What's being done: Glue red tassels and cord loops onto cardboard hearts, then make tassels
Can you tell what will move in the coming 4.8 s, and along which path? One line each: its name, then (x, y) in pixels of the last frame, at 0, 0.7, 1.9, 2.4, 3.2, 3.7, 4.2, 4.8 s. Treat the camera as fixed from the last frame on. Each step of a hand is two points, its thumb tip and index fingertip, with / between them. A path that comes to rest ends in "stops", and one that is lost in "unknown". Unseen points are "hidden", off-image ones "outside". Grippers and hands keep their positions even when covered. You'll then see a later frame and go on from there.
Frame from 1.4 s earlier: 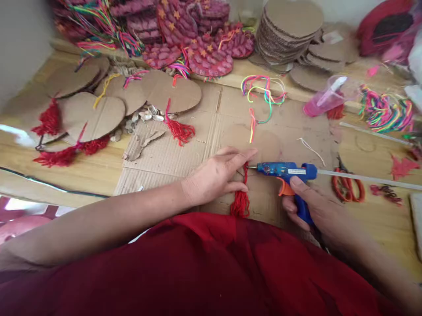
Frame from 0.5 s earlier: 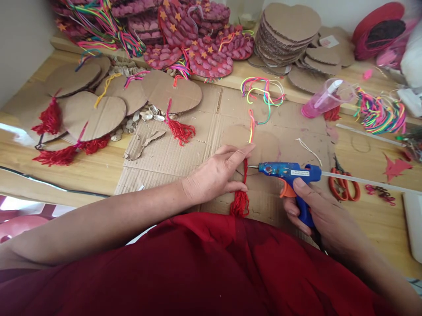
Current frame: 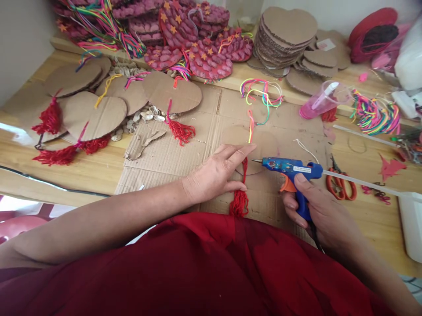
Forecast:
blue hot glue gun: (295, 170) (285, 177) (287, 176) (291, 172) (289, 170) (290, 175) (293, 183) (294, 183)
left hand: (246, 189)/(259, 147) (245, 187)/(257, 149) (246, 187)/(255, 153) (247, 187)/(254, 155) (246, 187)/(252, 155) (245, 187)/(253, 156) (240, 186)/(245, 190) (239, 182)/(244, 189)
right hand: (291, 173)/(290, 192) (286, 180)/(286, 200) (287, 180)/(285, 196) (289, 176)/(289, 192) (286, 176)/(287, 193) (287, 179)/(289, 195) (290, 187)/(295, 212) (285, 190)/(290, 217)

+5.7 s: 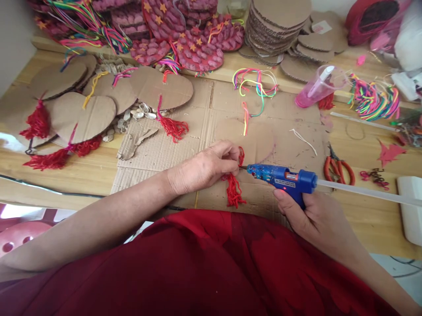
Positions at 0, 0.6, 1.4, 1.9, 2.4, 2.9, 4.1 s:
red yarn tassel: (233, 189) (233, 189) (232, 188) (228, 187) (227, 185) stops
left hand: (236, 172)/(241, 176) (233, 170)/(238, 178) (232, 169)/(236, 176) (230, 165)/(236, 174) (228, 163)/(236, 173) stops
right hand: (275, 192)/(289, 208) (276, 191)/(295, 214) (281, 193)/(295, 212) (280, 195)/(293, 213) (284, 193)/(284, 197) (278, 190)/(281, 196) (275, 194)/(284, 205)

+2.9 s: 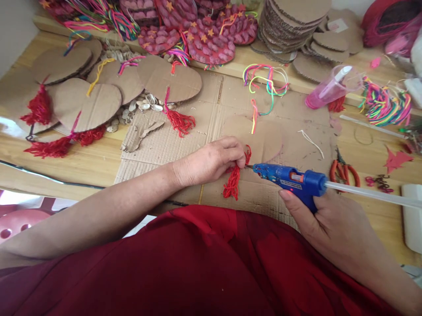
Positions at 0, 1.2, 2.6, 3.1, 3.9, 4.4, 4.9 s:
blue hot glue gun: (295, 180) (292, 181) hidden (296, 167) (290, 170) (294, 164) (300, 166)
red yarn tassel: (233, 183) (232, 181) (233, 185) (234, 190) (234, 191) (237, 187) (235, 192)
left hand: (234, 160)/(242, 171) (233, 160)/(244, 169) (241, 165)/(247, 173) (243, 175)/(251, 183) (246, 176)/(251, 186) (241, 161)/(249, 160) (240, 181)/(254, 178)
right hand: (287, 191)/(288, 197) (284, 195)/(291, 207) unknown

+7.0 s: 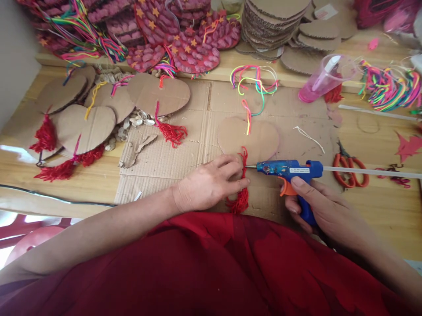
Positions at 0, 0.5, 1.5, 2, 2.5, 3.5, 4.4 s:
blue hot glue gun: (294, 171) (293, 172) (292, 173) (297, 172) (296, 172) (289, 165) (292, 156)
right hand: (288, 176)/(293, 199) (287, 176)/(293, 204) (284, 178)/(290, 209) (290, 176)/(295, 208) (289, 176)/(296, 210) (286, 170)/(286, 186) (287, 160)/(286, 179)

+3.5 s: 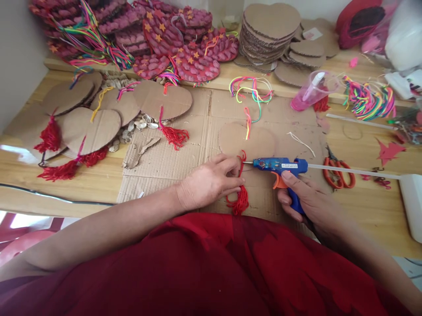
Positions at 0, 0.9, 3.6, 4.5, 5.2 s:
blue hot glue gun: (284, 167) (285, 158) (307, 167) (288, 177) (288, 178)
left hand: (242, 187)/(241, 186) (238, 183)/(247, 178) unknown
right hand: (280, 172)/(281, 187) (281, 162)/(281, 180) (305, 173)/(290, 183) (285, 183)/(282, 201) unknown

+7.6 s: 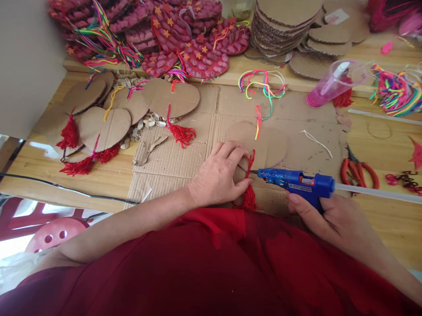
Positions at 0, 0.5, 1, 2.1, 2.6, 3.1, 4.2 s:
blue hot glue gun: (301, 183) (306, 180) (299, 172) (298, 180) (299, 172) (295, 170) (330, 169)
left hand: (249, 178)/(251, 158) (249, 178)/(250, 158) (249, 178)/(251, 158) (248, 178)/(251, 157) (249, 178)/(252, 157) (248, 178)/(249, 155) (289, 205)/(293, 194)
right hand: (294, 196)/(297, 210) (296, 191)/(297, 207) (293, 177)/(288, 195) (292, 191)/(292, 213) (293, 183)/(290, 200) (289, 174)/(288, 190) (304, 185)/(310, 178)

